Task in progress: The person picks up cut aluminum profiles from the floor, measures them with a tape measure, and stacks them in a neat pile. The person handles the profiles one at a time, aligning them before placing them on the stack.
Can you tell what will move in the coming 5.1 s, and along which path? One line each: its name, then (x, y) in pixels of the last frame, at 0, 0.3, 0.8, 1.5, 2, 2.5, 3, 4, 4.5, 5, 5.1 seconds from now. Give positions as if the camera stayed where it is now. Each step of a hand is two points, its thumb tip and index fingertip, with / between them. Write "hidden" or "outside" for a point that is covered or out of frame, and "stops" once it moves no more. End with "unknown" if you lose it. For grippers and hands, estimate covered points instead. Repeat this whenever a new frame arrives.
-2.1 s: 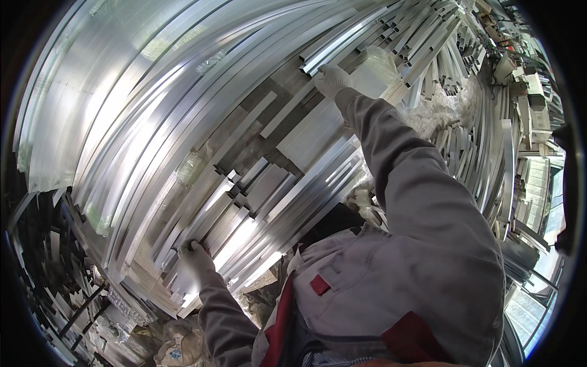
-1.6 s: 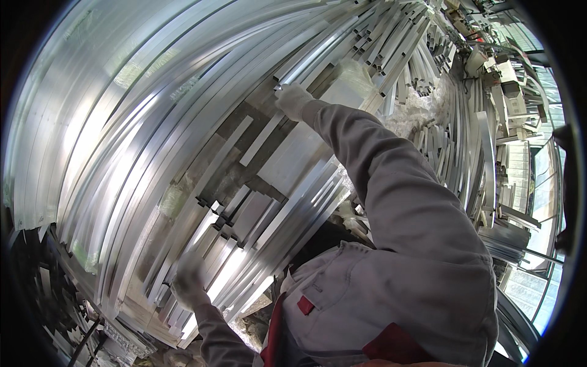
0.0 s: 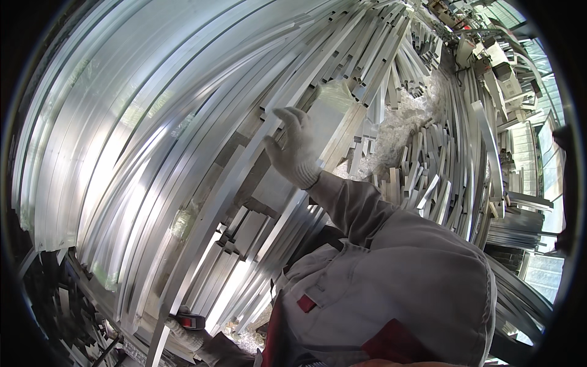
red and black tape measure: (191, 321) (194, 319) (184, 321) (200, 287) (199, 288) stops
long aluminum profile: (244, 165) (248, 163) (192, 195) (128, 127) (132, 128) hidden hidden hidden hidden hidden hidden
short aluminum profile: hidden hidden hidden hidden hidden hidden hidden (274, 114) (254, 141) (236, 164) (236, 164)
left hand: (166, 316)/(169, 304) (164, 316)/(177, 309) (158, 321)/(165, 315) (211, 272)/(205, 276) (209, 275)/(205, 277) (204, 281)/(202, 282) (199, 284)/(197, 286) stops
right hand: (262, 152)/(269, 129) (280, 104)/(275, 105) (228, 120)/(229, 121) (179, 65)/(178, 73) (180, 69)/(179, 75) (197, 138)/(198, 134) (279, 110)/(285, 101) (236, 195)/(237, 180) (224, 220)/(218, 210) (282, 112)/(296, 98) (282, 114)/(293, 102)

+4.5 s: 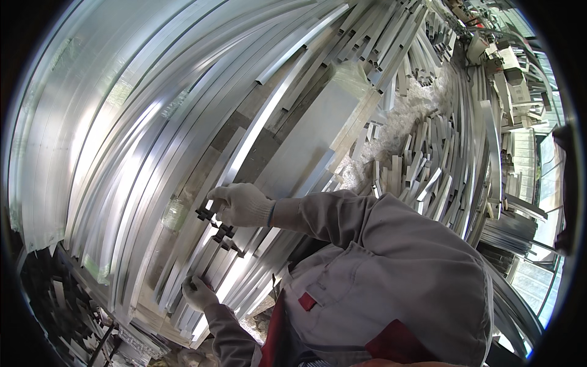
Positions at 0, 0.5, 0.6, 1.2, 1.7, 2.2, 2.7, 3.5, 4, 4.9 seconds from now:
red and black tape measure: (194, 284) (194, 286) (193, 285) (202, 284) (233, 302) (207, 357) (195, 352) (247, 313) (263, 300) (264, 297)
short aluminum profile: (257, 124) (235, 149) stops
long aluminum profile: hidden (313, 66) (311, 67) (273, 130) (277, 151) (258, 172) (194, 186) (147, 125) hidden hidden
short aluminum tube: (298, 43) (298, 43) (298, 43) (298, 43) (298, 43) (298, 43) (298, 43) (298, 43) (297, 45) (308, 67)
left hand: (192, 277)/(190, 277) (194, 277)/(190, 278) (194, 277)/(191, 278) (194, 276)/(190, 275) (223, 288)/(207, 275) (180, 358)/(181, 343) (172, 359)/(168, 344) (222, 307)/(222, 298) (248, 289)/(244, 283) (250, 286)/(244, 280)
right hand: (221, 216)/(214, 203) (290, 91)/(306, 77) (288, 93)/(301, 80) (224, 234)/(220, 225) (227, 290)/(213, 277) (270, 149)/(269, 141) (214, 130)/(210, 136) (158, 138)/(159, 121) (264, 85)/(264, 68) (276, 117)/(275, 109)

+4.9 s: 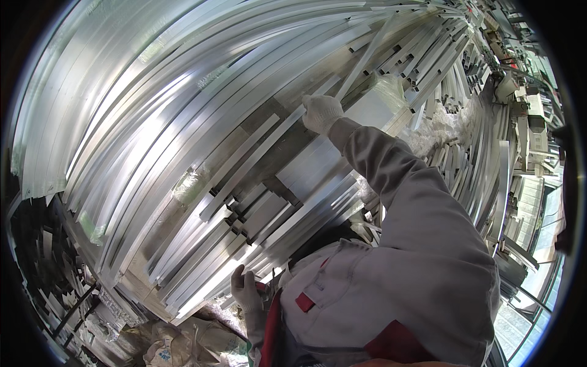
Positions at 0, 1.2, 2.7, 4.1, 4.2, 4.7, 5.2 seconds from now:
red and black tape measure: (260, 287) (256, 283) (356, 243) (357, 219) (344, 219) (370, 149) (351, 103)
short aluminum tube: (356, 72) (322, 118) stops
left hand: (249, 274)/(244, 267) (239, 265)/(239, 255) (356, 255)/(349, 237) (360, 217)/(356, 217) (345, 216)/(341, 216) (362, 136)/(359, 143) (355, 83)/(350, 93)
right hand: (311, 112)/(311, 104) (269, 231)/(259, 216) (375, 247)/(373, 243) (405, 154)/(399, 158) (417, 114)/(411, 118) (394, 75)/(390, 80) (395, 35)/(393, 36)

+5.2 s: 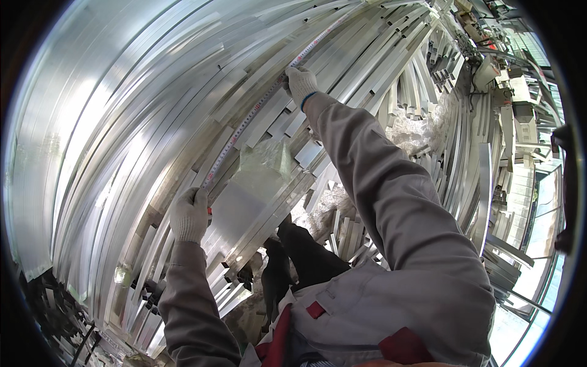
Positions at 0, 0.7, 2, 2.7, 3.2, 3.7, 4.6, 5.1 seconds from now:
red and black tape measure: (205, 209) (186, 198) (187, 181) (223, 222) (241, 273) (249, 268) (239, 244) (222, 254)
long aluminum profile: hidden hidden hidden hidden (280, 85) (287, 69) (271, 77) (259, 140)
left hand: (202, 187)/(206, 194) (183, 183)/(184, 188) (187, 176)/(187, 177) (222, 204)/(223, 201) (233, 253)/(236, 247) (241, 250)/(244, 245) (227, 223)/(223, 212) (196, 252)/(201, 241)
right hand: (286, 67)/(284, 69) (268, 73)/(267, 77) (263, 76)/(264, 77) (246, 164)/(244, 157) (272, 105)/(265, 101) (256, 136)/(246, 131) (210, 153)/(209, 147) (163, 327)/(148, 315)

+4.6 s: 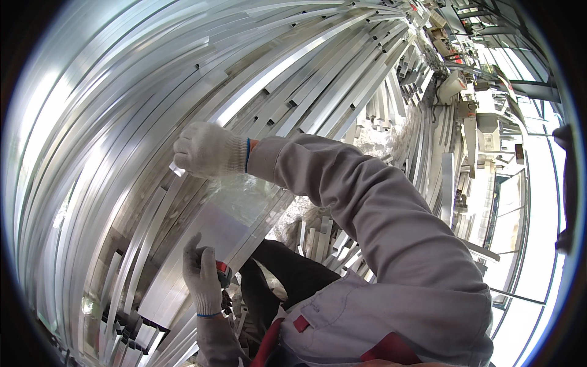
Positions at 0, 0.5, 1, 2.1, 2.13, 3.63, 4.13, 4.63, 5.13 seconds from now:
red and black tape measure: (221, 272) (203, 285) outside (257, 325) (256, 325) (231, 315) (188, 302) (159, 340) (145, 347)
long aluminum profile: (261, 83) (241, 154) (205, 151) (43, 155) (42, 157) hidden hidden hidden hidden
long aluminum profile: hidden hidden hidden hidden hidden (226, 93) (178, 187) (169, 211) (123, 240)
left hand: (206, 250)/(199, 236) (176, 287)/(176, 270) outside/(108, 351) (236, 314)/(235, 308) (235, 315)/(234, 308) (214, 298)/(214, 290) (156, 302)/(154, 268) (126, 344)/(137, 326) (119, 349)/(119, 332)
right hand: (184, 168)/(183, 161) outside/(138, 365) (253, 101)/(244, 93) (70, 112)/(54, 117) (69, 118)/(53, 122) (215, 114)/(207, 106) (153, 283)/(141, 275) (207, 137)/(203, 137) (216, 162)/(203, 152)

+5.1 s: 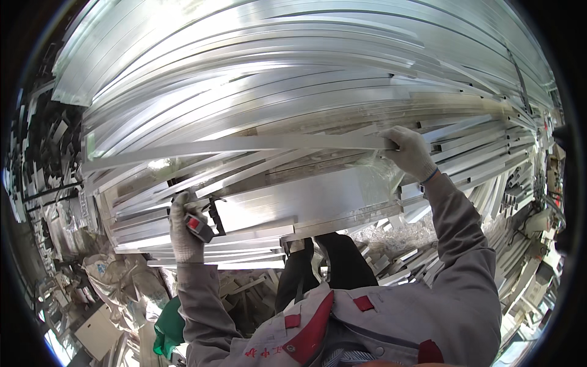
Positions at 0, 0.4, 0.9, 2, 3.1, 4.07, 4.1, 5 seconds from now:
red and black tape measure: (198, 227) (307, 280) (307, 288) (307, 284) (313, 278) (303, 218) (302, 221) (159, 284)
long aluminum profile: (266, 142) (233, 34) (200, 45) hidden hidden hidden hidden hidden
long aluminum profile: hidden hidden hidden (398, 126) (358, 138) (414, 149) (412, 151) (341, 187)
left hand: (173, 209)/(185, 199) (305, 262)/(307, 257) (315, 285)/(307, 273) (310, 266)/(313, 265) (318, 263)/(319, 261) (304, 218)/(304, 208) (301, 217)/(302, 207) (131, 276)/(141, 267)
right hand: (383, 147)/(381, 134) (331, 53)/(326, 36) (261, 31)/(249, 22) (354, 135)/(341, 125) (385, 153)/(381, 148) (239, 222)/(241, 209) (231, 232)/(232, 219) (407, 140)/(405, 132)

